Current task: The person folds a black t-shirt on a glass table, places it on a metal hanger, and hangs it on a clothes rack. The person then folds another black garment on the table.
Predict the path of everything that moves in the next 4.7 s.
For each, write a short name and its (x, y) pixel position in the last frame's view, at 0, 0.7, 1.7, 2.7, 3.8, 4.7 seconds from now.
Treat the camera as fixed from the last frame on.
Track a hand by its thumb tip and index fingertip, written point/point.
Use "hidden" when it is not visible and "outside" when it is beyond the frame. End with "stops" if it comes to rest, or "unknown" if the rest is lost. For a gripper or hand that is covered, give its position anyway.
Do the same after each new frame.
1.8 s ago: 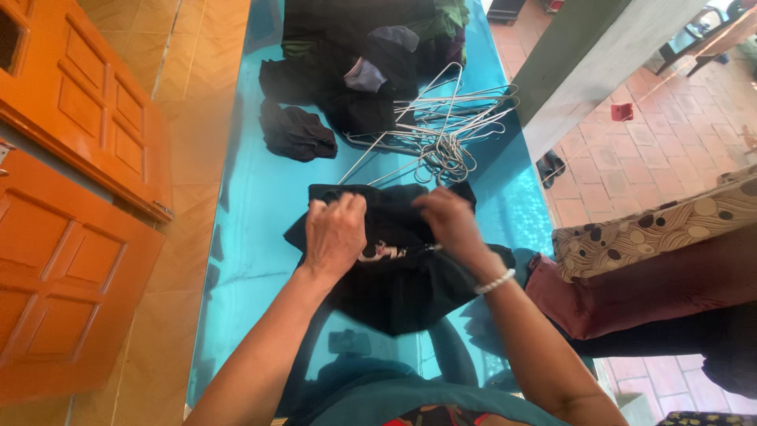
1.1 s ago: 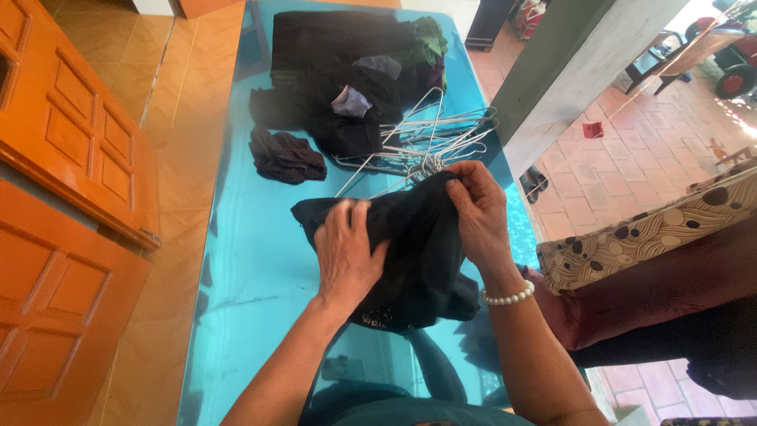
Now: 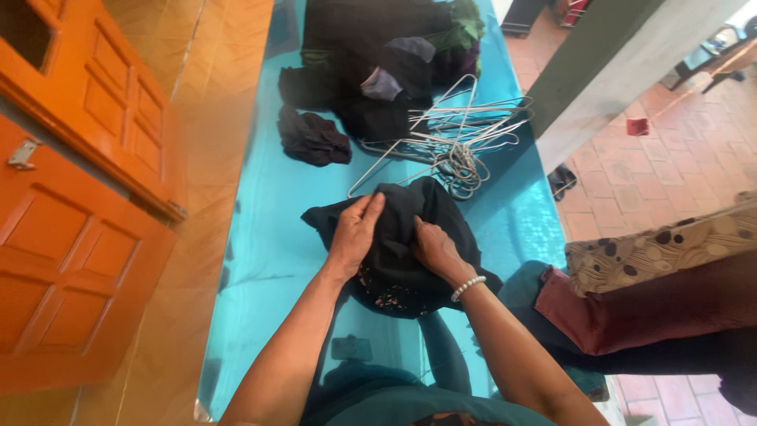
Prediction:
black printed t-shirt: (396, 248) (390, 248) (401, 220) (408, 251) (393, 249) (381, 234)
left hand: (381, 197)/(391, 206) (357, 253)/(355, 229) (291, 213)/(292, 217) (402, 213)/(399, 211) (350, 175)/(345, 179) (279, 173)/(266, 197)
right hand: (416, 241)/(414, 223) (414, 240)/(411, 221) (561, 171)/(557, 166) (448, 190)/(475, 169) (451, 244)/(444, 233) (525, 176)/(518, 178)

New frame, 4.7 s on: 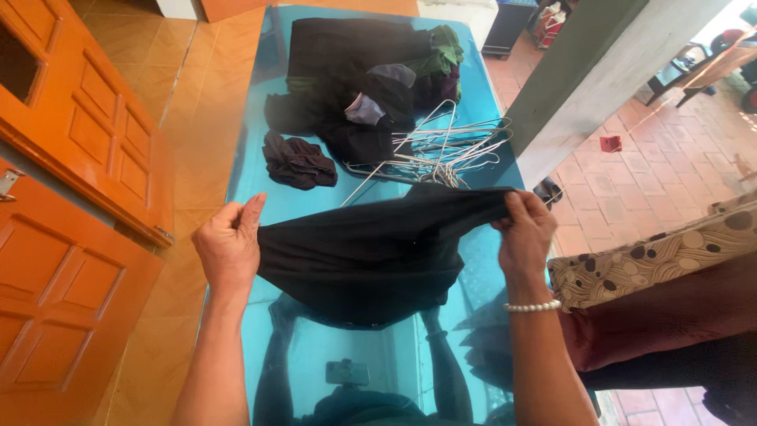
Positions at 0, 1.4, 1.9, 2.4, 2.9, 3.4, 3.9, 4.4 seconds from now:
black printed t-shirt: (369, 254) (365, 247) (379, 258) (378, 257) (389, 250) (391, 265) (388, 273) (380, 287)
left hand: (266, 198)/(253, 221) (244, 142)/(270, 145) (390, 261)/(379, 229) (371, 274)/(383, 245) (355, 249)/(349, 242) (313, 273)/(306, 273) (362, 241)/(347, 219) (297, 335)/(306, 331)
right hand: (507, 192)/(501, 194) (407, 281)/(427, 272) (407, 262)/(412, 264) (409, 247)/(409, 248) (481, 192)/(472, 198) (505, 219)/(501, 214) (442, 245)/(467, 221) (498, 325)/(476, 305)

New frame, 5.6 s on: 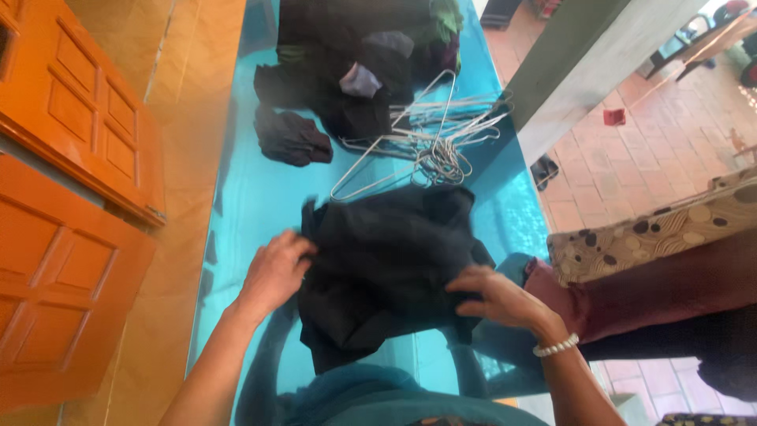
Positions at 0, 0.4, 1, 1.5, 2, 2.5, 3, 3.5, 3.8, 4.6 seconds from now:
black printed t-shirt: (388, 270) (390, 275) (391, 277) (398, 278) (393, 281) (368, 286) (388, 277) stops
left hand: (306, 262)/(312, 249) (334, 247)/(320, 223) (328, 271)/(329, 265) (337, 257)/(353, 252) (340, 270)/(335, 253) (312, 226)/(298, 208) (325, 203)/(322, 185) (334, 222)/(324, 202) (328, 215)/(316, 206) (290, 175)/(288, 170)
right hand: (461, 310)/(450, 286) (435, 224)/(432, 213) (436, 193)/(439, 192) (454, 195)/(454, 184) (465, 203)/(466, 194) (454, 290)/(448, 270) (492, 218)/(490, 204) (505, 214)/(501, 202) (503, 212)/(500, 205) (523, 237)/(512, 217)

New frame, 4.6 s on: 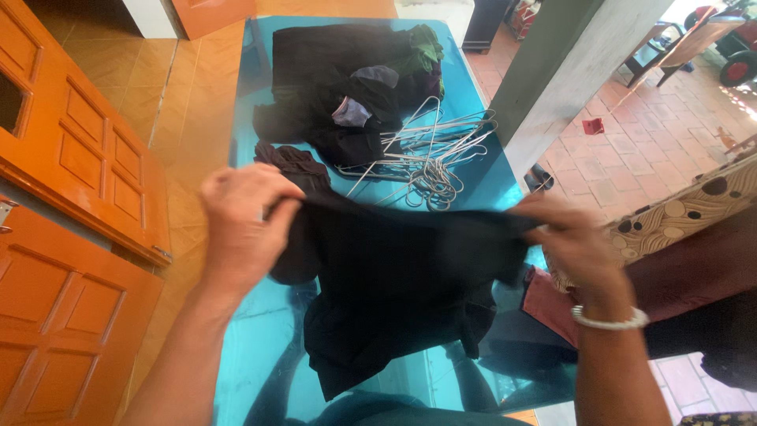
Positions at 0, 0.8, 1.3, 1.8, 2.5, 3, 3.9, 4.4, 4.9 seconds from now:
black printed t-shirt: (396, 284) (382, 271) (405, 294) (412, 294) (407, 265) (382, 255) (398, 309) (390, 314) (390, 314)
metal wire hanger: (394, 168) (394, 168) (394, 168) (394, 168) (394, 168) (394, 168) (394, 168) (394, 168) (413, 140)
left hand: (297, 193)/(294, 188) (314, 214)/(314, 203) (382, 251)/(388, 197) (367, 246)/(372, 236) (324, 255)/(323, 201) (309, 213)/(311, 185) (315, 244)/(303, 257) (335, 228)/(326, 211) (360, 196)/(358, 197)
right hand: (515, 236)/(504, 219) (432, 192)/(449, 160) (431, 230)/(420, 226) (507, 223)/(494, 224) (571, 142)/(557, 154) (561, 148)/(545, 158) (478, 219)/(476, 222) (451, 221)/(458, 217) (437, 200)/(439, 190)

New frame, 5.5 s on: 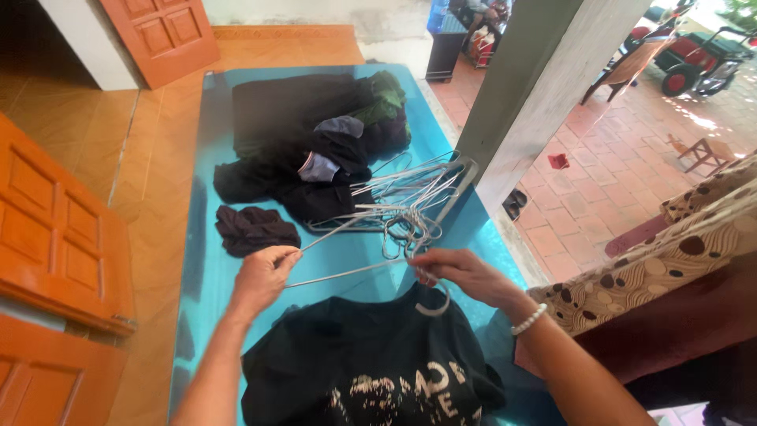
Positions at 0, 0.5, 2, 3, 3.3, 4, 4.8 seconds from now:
black printed t-shirt: (369, 367) (369, 367) (380, 385) (355, 387) (349, 383) (355, 381) (371, 375)
metal wire hanger: (396, 243) (386, 352) (373, 351) (339, 320) (332, 323) (319, 339) (349, 342)
left hand: (298, 258)/(298, 258) (306, 290)/(306, 297) (349, 290)/(344, 295) (309, 288)/(308, 284) (302, 286)/(302, 283) (293, 295)/(292, 288) (337, 281)/(337, 274)
right hand: (426, 269)/(408, 261) (418, 304)/(412, 289) (347, 274)/(363, 288) (401, 319)/(383, 304) (405, 319)/(380, 300) (427, 304)/(424, 296) (433, 281)/(427, 273)

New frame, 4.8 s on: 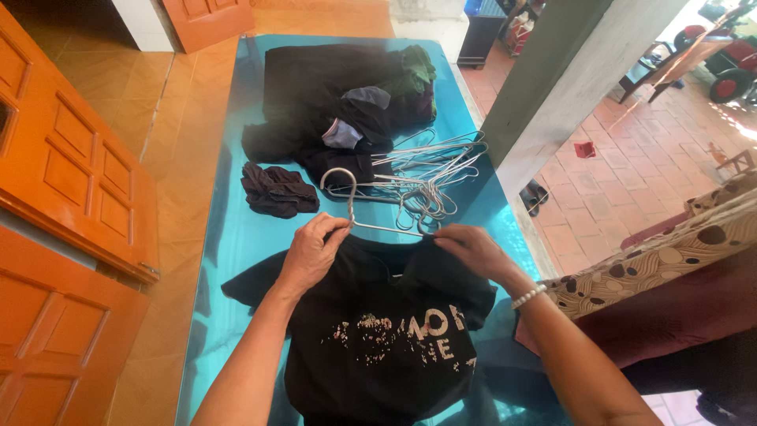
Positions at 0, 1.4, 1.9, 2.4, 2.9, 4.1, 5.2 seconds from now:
black printed t-shirt: (373, 331) (365, 322) (373, 321) (380, 313) (377, 324) (397, 330) outside
metal wire hanger: (355, 231) (350, 218) (339, 214) (331, 197) (342, 198) (398, 221) (660, 374)
left hand: (348, 229)/(349, 224) (331, 232)/(327, 225) (319, 231)/(317, 221) (313, 214)/(311, 204) (322, 214)/(319, 204) (323, 231)/(322, 212) (544, 324)/(536, 302)
right hand: (438, 242)/(434, 236) (443, 231)/(436, 223) (491, 241)/(485, 237) (515, 234)/(508, 241) (494, 223)/(495, 196) (509, 264)/(505, 247) outside

